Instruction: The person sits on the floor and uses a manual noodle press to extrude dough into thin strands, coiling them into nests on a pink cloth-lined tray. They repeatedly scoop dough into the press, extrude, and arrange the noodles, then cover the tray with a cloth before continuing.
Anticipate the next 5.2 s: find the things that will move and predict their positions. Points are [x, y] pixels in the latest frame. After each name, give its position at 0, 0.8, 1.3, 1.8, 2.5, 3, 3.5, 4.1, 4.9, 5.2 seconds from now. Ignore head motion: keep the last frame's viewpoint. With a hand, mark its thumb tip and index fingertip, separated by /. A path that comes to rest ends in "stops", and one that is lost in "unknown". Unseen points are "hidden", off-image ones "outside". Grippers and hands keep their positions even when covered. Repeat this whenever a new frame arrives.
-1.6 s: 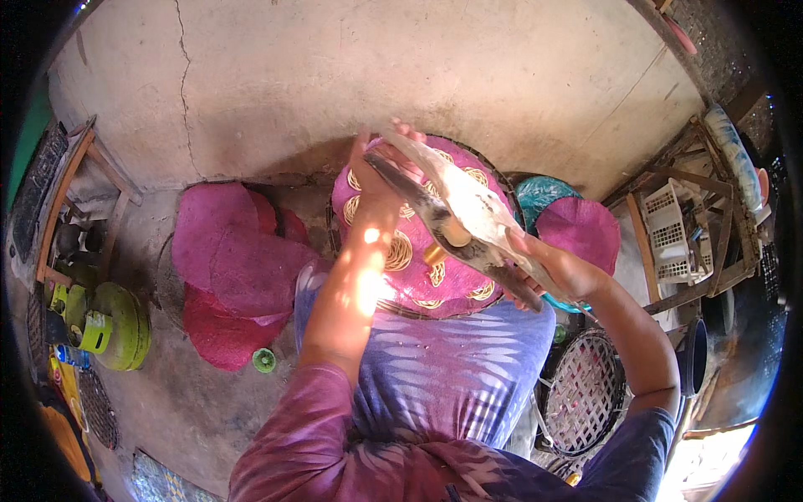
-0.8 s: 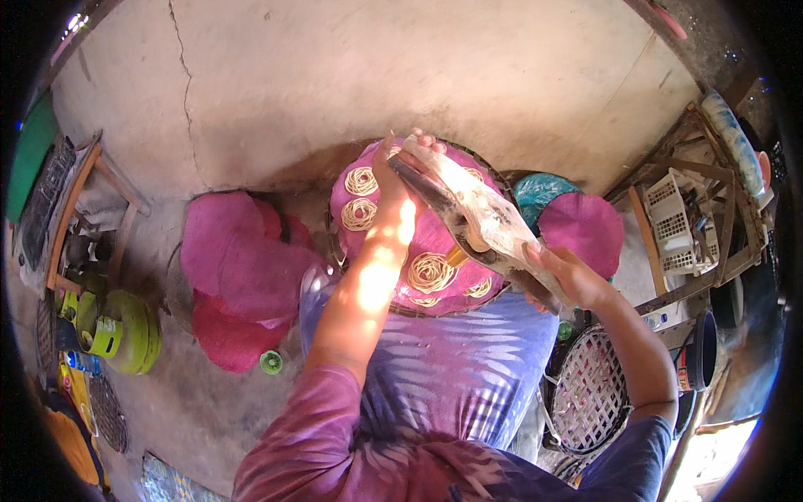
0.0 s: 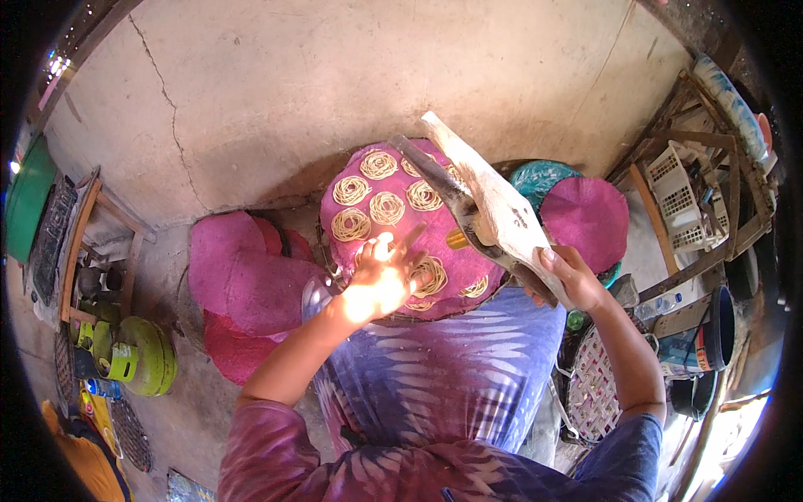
dark wooden press half with brass barrel: [472, 223] [422, 199] [419, 205] [451, 198] [476, 187] [480, 193] [472, 182] [488, 197] [518, 185] [497, 220]
pale wooden press plunger: [506, 213] [438, 174] [442, 182] [476, 182] [505, 180] [496, 172] [484, 160] [508, 186] [544, 182] [524, 202]
left hand: [425, 279]/[419, 238] [325, 119]/[353, 117] [323, 115]/[348, 112] [418, 164]/[419, 169] [413, 232]/[418, 202] [386, 108]/[415, 110] [381, 93]/[399, 101] [437, 133]/[456, 152] [471, 204]/[462, 175] [364, 104]/[430, 98]
right hand: [545, 248]/[526, 271] [476, 183]/[473, 230] [479, 192]/[479, 242] [515, 197]/[506, 238] [538, 202]/[521, 235] [527, 178]/[524, 229] [524, 166]/[526, 219] [541, 196]/[536, 235] [574, 201]/[554, 232] [568, 217]/[549, 268]

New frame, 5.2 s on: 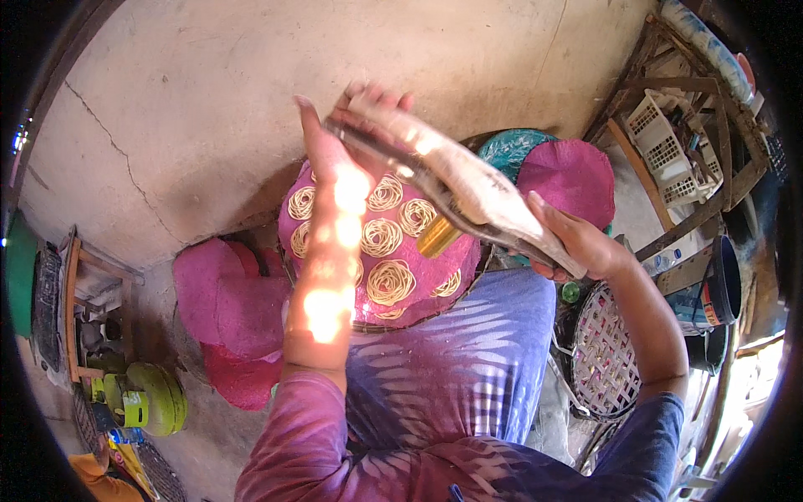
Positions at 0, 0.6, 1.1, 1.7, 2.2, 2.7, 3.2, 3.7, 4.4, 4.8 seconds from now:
dark wooden press half with brass barrel: [452, 213] [452, 217] [459, 221] [468, 204] [499, 198] [397, 409] [418, 346] [311, 299] [169, 313] [202, 300]
pale wooden press plunger: [479, 188] [463, 191] [471, 199] [489, 187] [525, 191] [413, 387] [472, 385] [605, 277] [212, 336] [249, 301]
long dough spatula: [571, 260] [571, 260] [571, 260] [571, 260] [571, 260] [571, 260] [571, 260] [562, 251] [547, 239] [544, 212]
left hand: [291, 115]/[358, 92] [344, 135]/[347, 140] [351, 136]/[364, 146] [433, 191]/[446, 209] [430, 274]/[418, 230] [450, 405]/[469, 386] [469, 379]/[482, 351] [352, 300]/[354, 272] [199, 309]/[172, 290] [216, 282]/[183, 258]
right hand: [534, 197]/[522, 255] [502, 184]/[535, 247] [511, 197]/[528, 247] [528, 192]/[529, 240] [562, 205]/[546, 247] [460, 392]/[471, 372] [411, 484]/[364, 499] [715, 212]/[705, 204] [557, 246]/[555, 244] [564, 230]/[556, 210]

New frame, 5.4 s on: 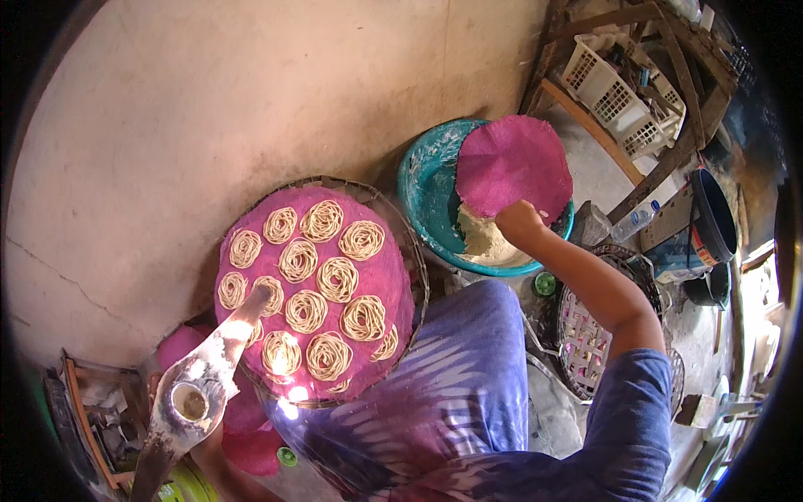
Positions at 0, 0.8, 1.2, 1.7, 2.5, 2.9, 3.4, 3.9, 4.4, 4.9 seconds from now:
dark wooden press half with brass barrel: [191, 402] [258, 379] [261, 398] [193, 400] [252, 418] [228, 398] [214, 387] [171, 485] [303, 435] [367, 474]
pale wooden press plunger: [227, 389] [222, 343] [228, 350] [249, 368] [244, 386] [243, 385] [229, 389] [265, 415] [463, 339] [421, 389]
long dough spatula: [492, 220] [492, 258] [327, 317] [272, 362] [289, 383] [238, 361] [296, 374] [521, 251] stops
scoop of pale dough: [477, 228] [430, 303] [270, 396] [186, 406] [252, 419] [234, 388] [225, 375] [267, 401] [308, 422] hidden
left hand: [209, 386]/[167, 371] [290, 376]/[239, 344] [281, 374]/[262, 351] [225, 374]/[202, 367] [272, 396]/[244, 389] [244, 385]/[224, 372] [233, 371]/[213, 358] [173, 481]/[166, 466] [320, 423]/[297, 397] [404, 475]/[399, 442]
right hand: [507, 225]/[508, 224] [576, 286]/[553, 273] [388, 387]/[345, 361] [352, 468]/[298, 451] [328, 469]/[311, 459] [327, 425]/[277, 409] [357, 422]/[338, 403] [469, 280]/[465, 261] [475, 382]/[421, 387] outside/[340, 431]

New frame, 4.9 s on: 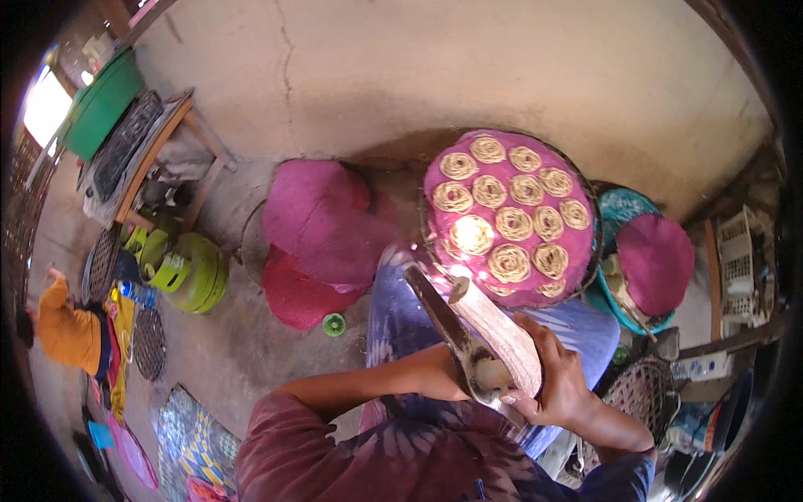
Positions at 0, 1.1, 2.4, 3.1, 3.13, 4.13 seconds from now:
dark wooden press half with brass barrel: [479, 371] [307, 251] stops
pale wooden press plunger: [512, 351] [290, 270] stops
pink cloth with noodle nests: [509, 216] [510, 217] [688, 396] [628, 422] stops
small orange plastic cup: outside outside outside hidden hidden [620, 363]
left hand: [491, 397]/[514, 364] [451, 136]/[447, 137] [682, 326]/[678, 320] [627, 372]/[632, 364] [628, 373]/[633, 367] [570, 394]/[571, 390]
right hand: [494, 400]/[523, 310] [591, 286]/[590, 285] [694, 449]/[697, 446] [641, 464]/[641, 462] [638, 471]/[639, 469] [623, 363]/[624, 362]

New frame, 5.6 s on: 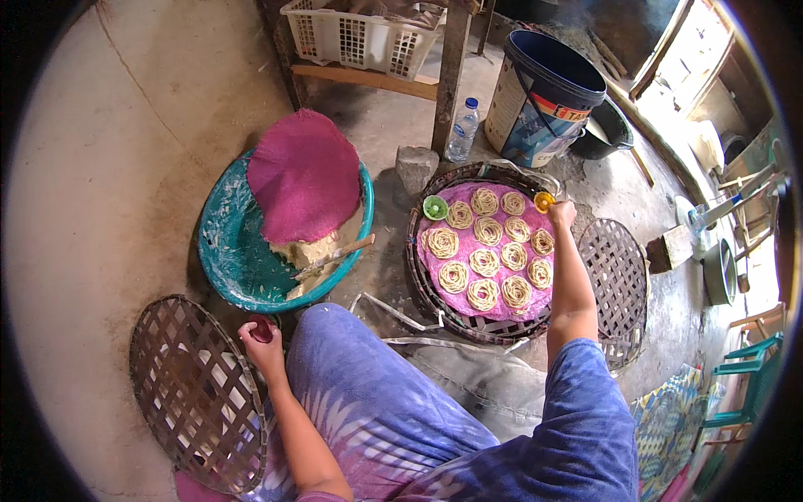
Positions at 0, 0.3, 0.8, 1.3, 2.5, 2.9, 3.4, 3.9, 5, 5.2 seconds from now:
small red plastic cup: [260, 331] [266, 331] [260, 328] [367, 370] [510, 315] [508, 323] stops
round woven bamboo tray: [198, 393] [198, 393] [198, 393] [198, 393] [198, 393] [198, 393] [204, 390] [203, 392] [354, 290] [513, 248]
left hand: [274, 327]/[253, 323] [282, 332]/[258, 324] [269, 322]/[250, 319] [391, 374]/[355, 352] [424, 382]/[414, 374] [419, 377]/[410, 360] [399, 399]/[391, 390] [380, 399]/[369, 382] [388, 400]/[390, 388] [392, 400]/[395, 389]
right hand: [550, 203]/[552, 204] [495, 223]/[495, 214] [348, 313]/[344, 307] [405, 338]/[393, 327] [518, 301]/[526, 293] [267, 385]/[244, 370] [231, 387]/[208, 376] [217, 392]/[197, 376] [427, 332]/[412, 302] [520, 286]/[523, 264]

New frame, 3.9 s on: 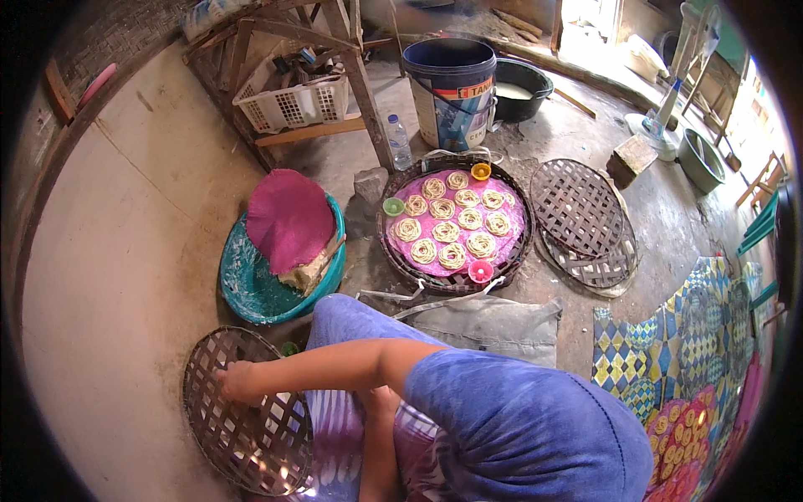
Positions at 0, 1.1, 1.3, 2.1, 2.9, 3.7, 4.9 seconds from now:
round woven bamboo tray: [248, 410] [329, 261] [448, 204] [453, 218] [448, 221] [448, 221] hidden
round woven bamboo tray: [588, 246] [588, 246] [588, 246] [588, 246] [632, 216] [243, 359] [255, 369]
left hand: [394, 368]/[381, 356] [397, 361]/[395, 351] [398, 359]/[398, 349] [392, 362]/[392, 354] [396, 358]/[396, 349] [386, 403]/[377, 390] outside
right hand: [259, 402]/[241, 395] [396, 282]/[373, 259] [475, 235]/[471, 218] [503, 227]/[510, 216] [676, 202]/[680, 215] [289, 254]/[287, 259] [305, 254]/[304, 254]

